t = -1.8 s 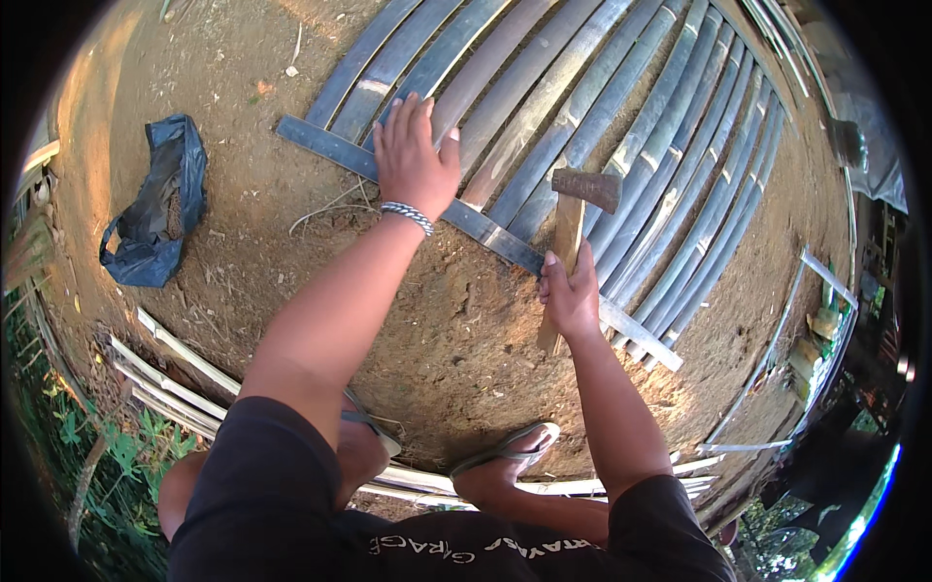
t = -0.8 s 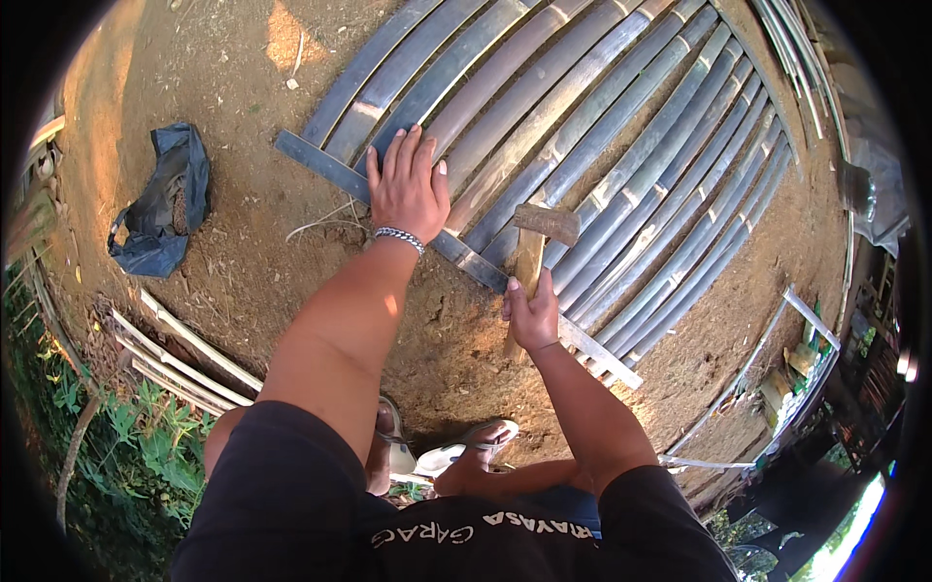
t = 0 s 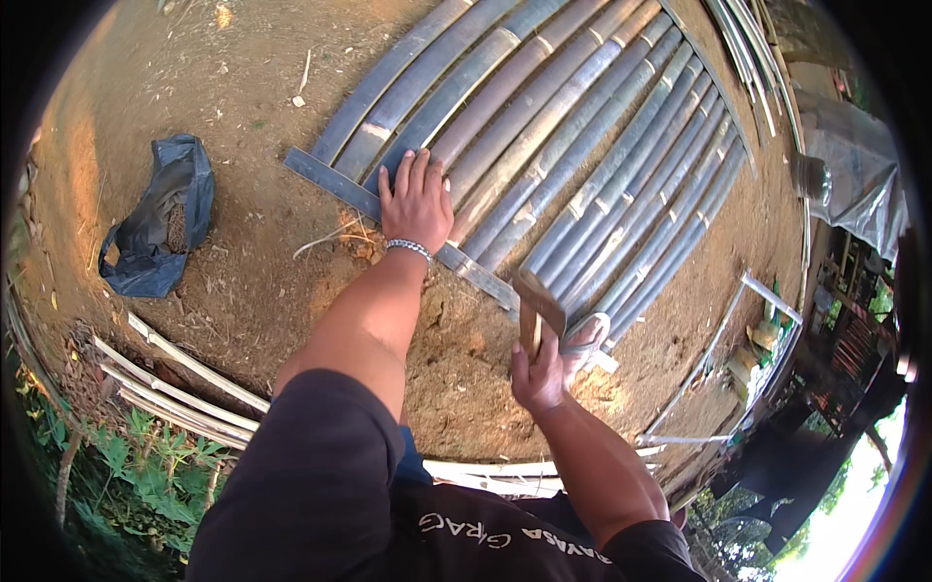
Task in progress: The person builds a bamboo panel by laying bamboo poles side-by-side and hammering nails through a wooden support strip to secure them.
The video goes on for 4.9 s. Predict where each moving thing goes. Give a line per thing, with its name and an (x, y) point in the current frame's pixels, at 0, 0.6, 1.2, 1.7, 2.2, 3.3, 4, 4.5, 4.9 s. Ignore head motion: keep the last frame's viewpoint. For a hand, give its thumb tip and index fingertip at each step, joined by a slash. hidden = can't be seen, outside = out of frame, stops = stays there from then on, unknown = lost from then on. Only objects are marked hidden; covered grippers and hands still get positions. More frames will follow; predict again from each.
wooden-handled hatchet: (533, 317) (544, 247) (517, 290) (507, 284) (525, 280) (500, 267) (599, 317) (496, 276) (570, 278)
left hand: (443, 185)/(436, 162) (435, 187)/(430, 168) (444, 173)/(432, 154) (444, 170)/(432, 147) (446, 169)/(434, 145) stops
right hand: (514, 346)/(532, 317) (536, 284)/(539, 262) (507, 318)/(516, 288) (506, 317)/(517, 288) (512, 316)/(527, 293) (519, 311)/(518, 273) (521, 320)/(529, 295) (508, 305)/(517, 278) (538, 307)/(552, 292)

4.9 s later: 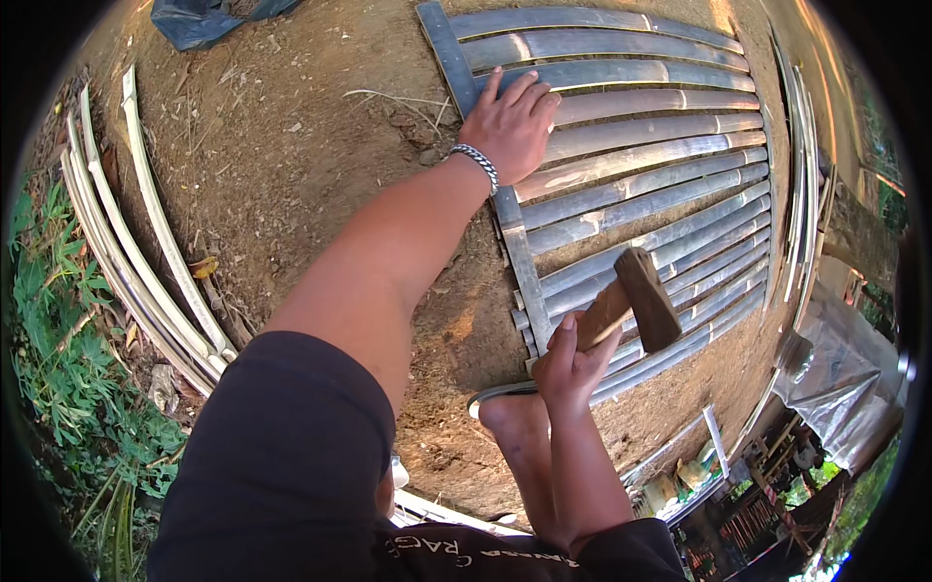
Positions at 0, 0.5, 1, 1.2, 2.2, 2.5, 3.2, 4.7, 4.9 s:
wooden-handled hatchet: (617, 303) (580, 244) (573, 232) (573, 233) (567, 228) (566, 228) stops
black plastic bag of nails: (213, 19) (213, 19) (213, 19) (213, 19) (213, 19) (213, 19) (240, 6) (296, 97) (296, 97)
left hand: (547, 124)/(550, 96) (544, 114)/(550, 85) (279, 263)/(274, 234) (339, 368)/(351, 359) (370, 347)/(368, 342) (302, 51)/(297, 57) (311, 57)/(310, 58) (319, 120)/(315, 119) (306, 113)/(303, 113)
right hand: (567, 318)/(589, 310) (535, 255)/(559, 255) (516, 255)/(567, 250) (519, 253)/(569, 247) (519, 257)/(565, 245) (523, 259)/(567, 246) (520, 259)/(562, 247) (514, 260)/(560, 249) (511, 259)/(557, 248)

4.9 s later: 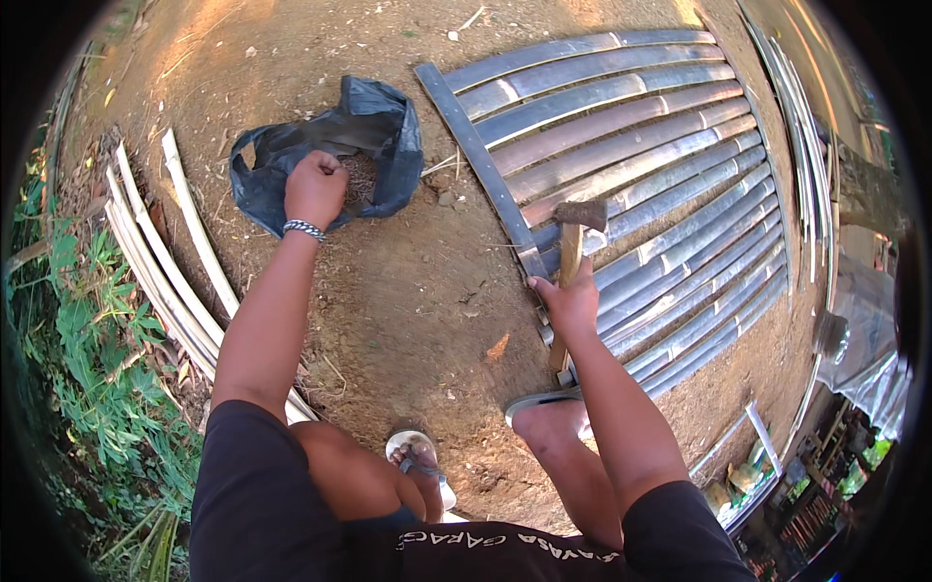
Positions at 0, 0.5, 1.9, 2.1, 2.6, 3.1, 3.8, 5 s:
wooden-handled hatchet: (572, 244) (570, 246) (564, 246) (563, 244) (565, 246) (566, 246) (561, 274) (575, 269)
small metal nail: (329, 169) (327, 168) (521, 250) (514, 248) (523, 250) stops
left hand: (339, 171)/(336, 171) (326, 168)/(324, 164) (517, 247)/(513, 245) (514, 243)/(512, 240) (519, 247)/(519, 244) stops
right hand: (533, 282)/(574, 267) (531, 282)/(573, 267) (526, 285)/(565, 272) (525, 284)/(565, 271) (526, 285)/(566, 272) (526, 285)/(567, 272) (549, 304)/(567, 281) (551, 299)/(572, 277)

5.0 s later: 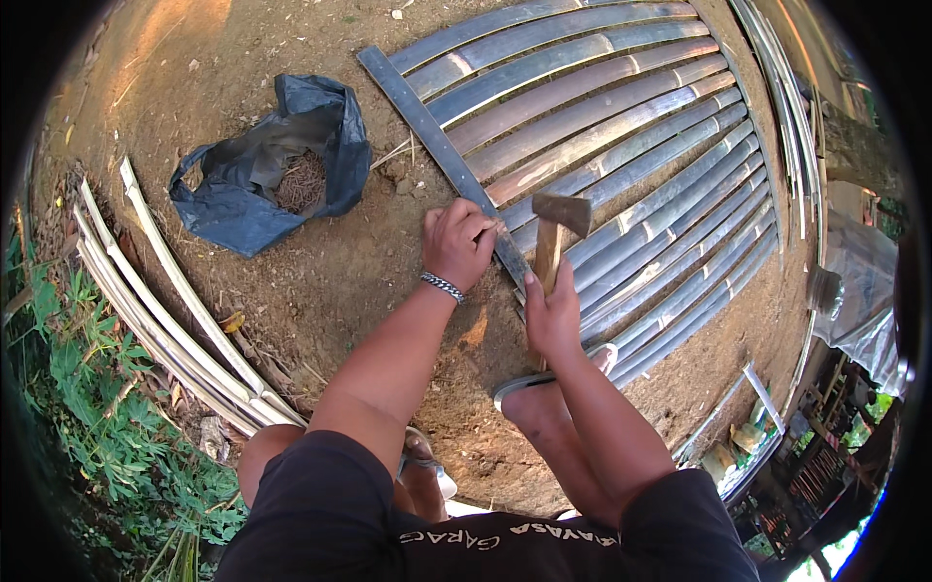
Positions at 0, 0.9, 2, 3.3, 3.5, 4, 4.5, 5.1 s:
wooden-handled hatchet: (550, 244) (540, 243) (538, 256) (522, 258) (576, 291) (531, 252) (580, 297) (586, 290)
left hand: (491, 229)/(489, 228) (481, 124)/(470, 90) stops
right hand: (527, 278)/(548, 253) (520, 275)/(544, 254) (537, 295)/(545, 262) (533, 295)/(538, 266) (539, 296)/(545, 266) (533, 292)/(540, 264) (539, 291)/(541, 262) (547, 295)/(548, 283)

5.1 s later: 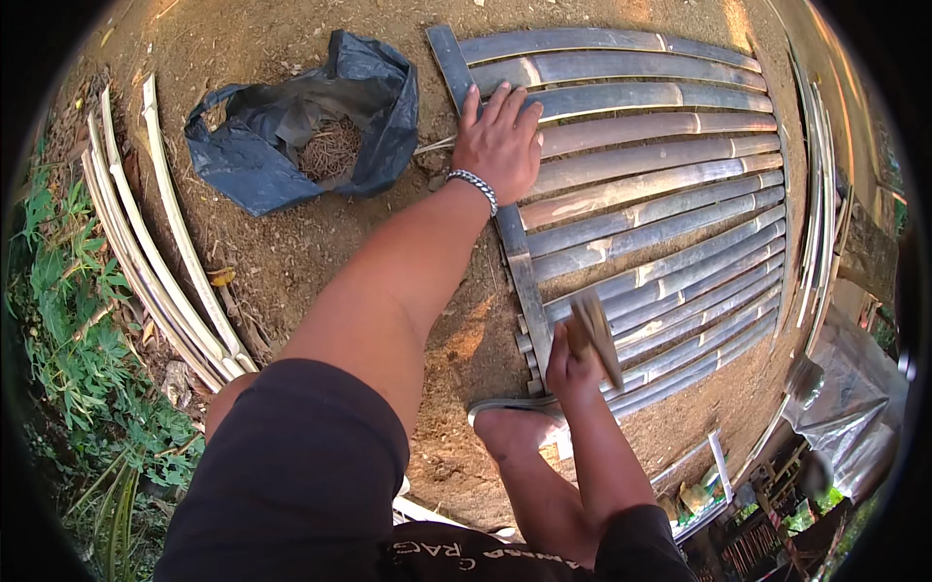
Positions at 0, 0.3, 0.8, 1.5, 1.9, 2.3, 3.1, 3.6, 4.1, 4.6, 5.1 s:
wooden-handled hatchet: (588, 335) (586, 334) (575, 317) (655, 355) (588, 338) (542, 285) (590, 310) (546, 283) (556, 390) (527, 324) (540, 312)
right hand: (549, 329)/(554, 317) (549, 320)/(556, 308) (551, 321)/(563, 300) (573, 321)/(586, 304) (556, 329)/(565, 310) (547, 328)/(558, 304) (555, 321)/(558, 315) (546, 324)/(552, 309) (538, 360)/(546, 338) (542, 347)/(545, 319) (556, 332)/(556, 311)

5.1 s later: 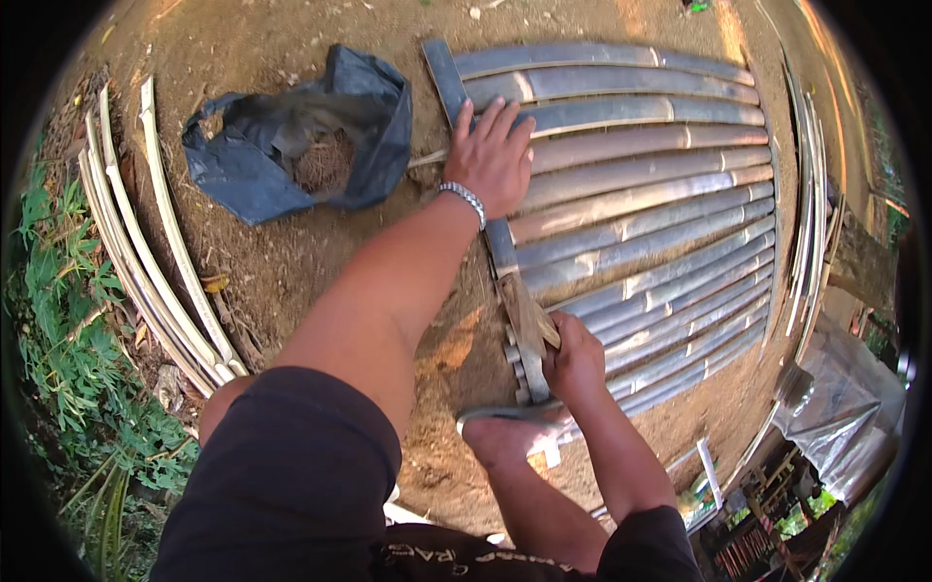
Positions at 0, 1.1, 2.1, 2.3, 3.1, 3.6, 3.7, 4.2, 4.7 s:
wooden-handled hatchet: (529, 322) (554, 392) (562, 378) (531, 306) (539, 289) (566, 322) (599, 392) (549, 296) (610, 390)
right hand: (544, 341)/(544, 321) (536, 358)/(539, 339) (540, 351)/(546, 337) (541, 342)/(547, 323) (567, 334)/(566, 317) (556, 337)/(557, 330) (558, 343)/(559, 335) (556, 329)/(559, 316) (554, 340)/(559, 329)

